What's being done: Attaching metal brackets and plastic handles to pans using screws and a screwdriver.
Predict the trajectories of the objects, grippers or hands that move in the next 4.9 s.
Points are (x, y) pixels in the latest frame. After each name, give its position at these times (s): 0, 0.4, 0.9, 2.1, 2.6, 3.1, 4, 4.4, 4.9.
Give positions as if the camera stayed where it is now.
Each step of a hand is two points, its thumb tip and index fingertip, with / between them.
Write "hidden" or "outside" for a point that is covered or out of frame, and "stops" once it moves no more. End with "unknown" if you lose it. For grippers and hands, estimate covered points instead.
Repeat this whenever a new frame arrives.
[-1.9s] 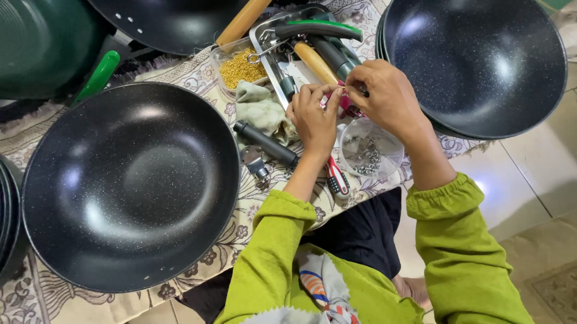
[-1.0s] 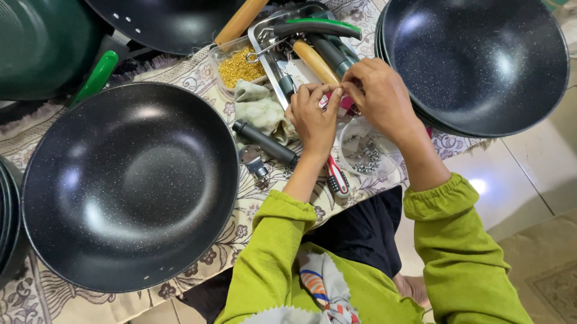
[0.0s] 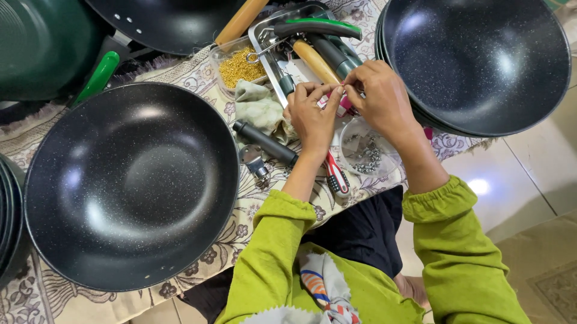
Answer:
small pink and white packet: (344, 101) (344, 101) (342, 101) (339, 105) (339, 102) (329, 106) (333, 115) (332, 116) (340, 100)
left hand: (342, 89)/(337, 89) (341, 88)/(335, 89) (341, 84)/(337, 84) (336, 93)/(336, 92) (326, 89)/(330, 87) (314, 88)/(317, 85) (325, 87)/(325, 83) (323, 87)/(323, 84) (318, 85)/(322, 83)
right hand: (349, 87)/(350, 84) (348, 86)/(350, 84) (347, 92)/(352, 88) (337, 100)/(331, 90) (340, 98)/(332, 87) (332, 101)/(328, 89) (333, 104)/(328, 94) (325, 104)/(323, 100) (335, 86)/(328, 74)

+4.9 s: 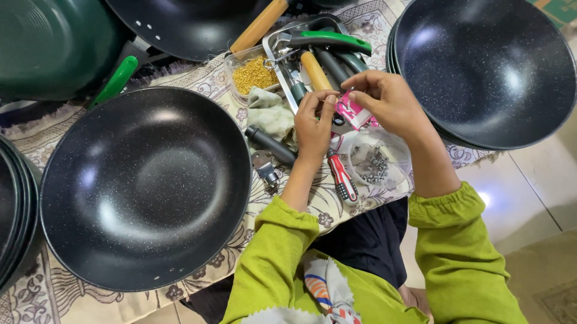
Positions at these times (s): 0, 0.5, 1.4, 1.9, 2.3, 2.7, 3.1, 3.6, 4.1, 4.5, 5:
small pink and white packet: (353, 110) (356, 96) (349, 114) (346, 104) (339, 104) (331, 106) (317, 106) hidden hidden hidden hidden
left hand: (332, 94)/(336, 93) (345, 104)/(344, 90) (327, 94)/(329, 88) (330, 95)/(336, 82) (328, 94)/(329, 89) (323, 93)/(324, 91) (305, 96)/(304, 81) (297, 103)/(302, 98) (319, 99)/(328, 89) (294, 114)/(316, 106) (263, 279)/(274, 266)
right hand: (349, 96)/(342, 85) (355, 80)/(351, 72) (355, 104)/(346, 97) (346, 95)/(340, 86) (337, 97)/(338, 88) (329, 85)/(334, 87) (339, 39)/(336, 43) (243, 59)/(239, 53) (311, 69)/(306, 66) (350, 107)/(347, 100) (297, 186)/(295, 175)

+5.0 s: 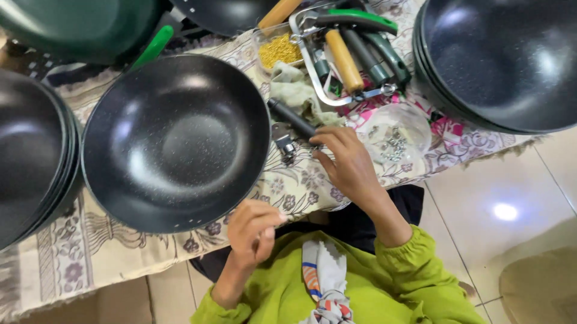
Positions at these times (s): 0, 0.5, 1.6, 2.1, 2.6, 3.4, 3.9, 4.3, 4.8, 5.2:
green wok with black speckled interior: (176, 144) (176, 144) (182, 143) (166, 145) (206, 135) (204, 222) (196, 159) (196, 142) (197, 135) (198, 134)
left hand: (274, 227)/(284, 219) (251, 215)/(264, 209) (130, 260)/(110, 243) (132, 251)/(129, 218) (155, 241)/(171, 210) (118, 267)/(134, 255) (228, 254)/(212, 215) (203, 212)/(230, 198) (200, 209)/(220, 189) (198, 209)/(218, 187)
right hand: (313, 151)/(311, 139) (306, 136)/(301, 118) (213, 210)/(217, 211) (229, 227)/(238, 205) (314, 174)/(276, 163) (287, 210)/(277, 216) (264, 184)/(252, 182) (269, 197)/(264, 199) (300, 140)/(295, 122) (299, 139)/(301, 124)

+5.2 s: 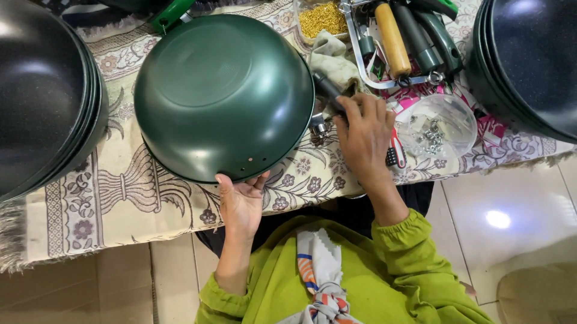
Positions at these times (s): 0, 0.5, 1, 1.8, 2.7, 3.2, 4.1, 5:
green wok with black speckled interior: (225, 99) (226, 100) (236, 104) (245, 105) (239, 110) (238, 111) (234, 112) (231, 103)
metal handle bracket: (317, 123) (329, 126) (368, 141) (278, 180) (274, 190) (273, 191) (268, 186) (259, 180)
left hand: (220, 179)/(242, 159) (250, 178)/(245, 162) (260, 181)/(267, 171) (270, 187)/(267, 175) (266, 179)/(263, 170) (265, 180)/(261, 169) (266, 174)/(258, 168) (252, 170)/(247, 168)
right hand: (335, 117)/(341, 101) (331, 133)/(328, 122) (363, 138)/(361, 132) (273, 220)/(266, 202) (263, 175)/(259, 164) (262, 170)/(256, 166) (270, 165)/(268, 160) (353, 137)/(351, 131)

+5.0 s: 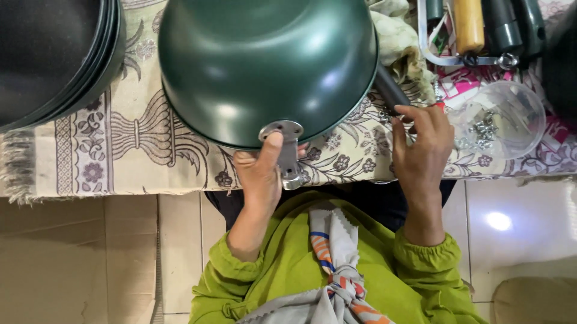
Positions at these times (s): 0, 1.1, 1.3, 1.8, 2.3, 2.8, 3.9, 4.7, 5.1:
green wok with black speckled interior: (269, 56) (273, 53) (274, 58) (272, 60) (273, 62) (281, 65) (306, 61) stops
metal handle bracket: (286, 150) (292, 153) (292, 156) (290, 157) (293, 159) (303, 165) (312, 160) (321, 164) (322, 164)
small silver nut: hidden hidden hidden hidden hidden hidden hidden (410, 115) (351, 151)
left hand: (281, 138)/(275, 135) (286, 142)/(286, 135) (286, 143)/(286, 137) (285, 146)/(285, 140) (286, 146)/(286, 140) (298, 154)/(296, 149) (303, 150)/(301, 136) (316, 148)/(317, 147) (314, 149)/(312, 144)
right hand: (398, 117)/(398, 110) (345, 132)/(350, 128) (308, 136)/(309, 122) (295, 142)/(300, 120) (300, 143)/(303, 123) (323, 153)/(318, 135) (388, 124)/(392, 112) (409, 117)/(412, 116) (349, 150)/(352, 154)

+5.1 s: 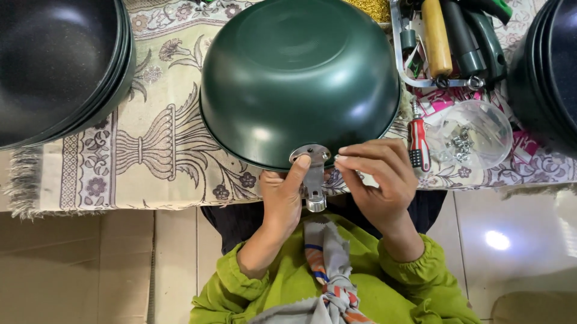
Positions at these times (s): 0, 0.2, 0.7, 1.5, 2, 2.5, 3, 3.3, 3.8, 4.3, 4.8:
small silver nut: (337, 157) (322, 160) (320, 159) (323, 162) (320, 162) (322, 161) stops
left hand: (305, 160)/(303, 155) (311, 156)/(304, 143) (312, 163)/(302, 146) (316, 161)/(306, 143) (316, 163)/(307, 146) (316, 162)/(309, 149) (314, 163)/(309, 152) (311, 161)/(305, 148) (313, 160)/(304, 146) (312, 162)/(307, 153) (310, 165)/(304, 152)
right hand: (335, 157)/(337, 159) (325, 154)/(325, 160) (323, 155)/(324, 155) (325, 157)/(325, 155) (324, 158)/(325, 156) (327, 159)/(325, 158) (318, 165)/(323, 155) (324, 158)/(329, 156) (325, 164)/(332, 159) (326, 166)/(332, 162) (329, 156)/(330, 159)

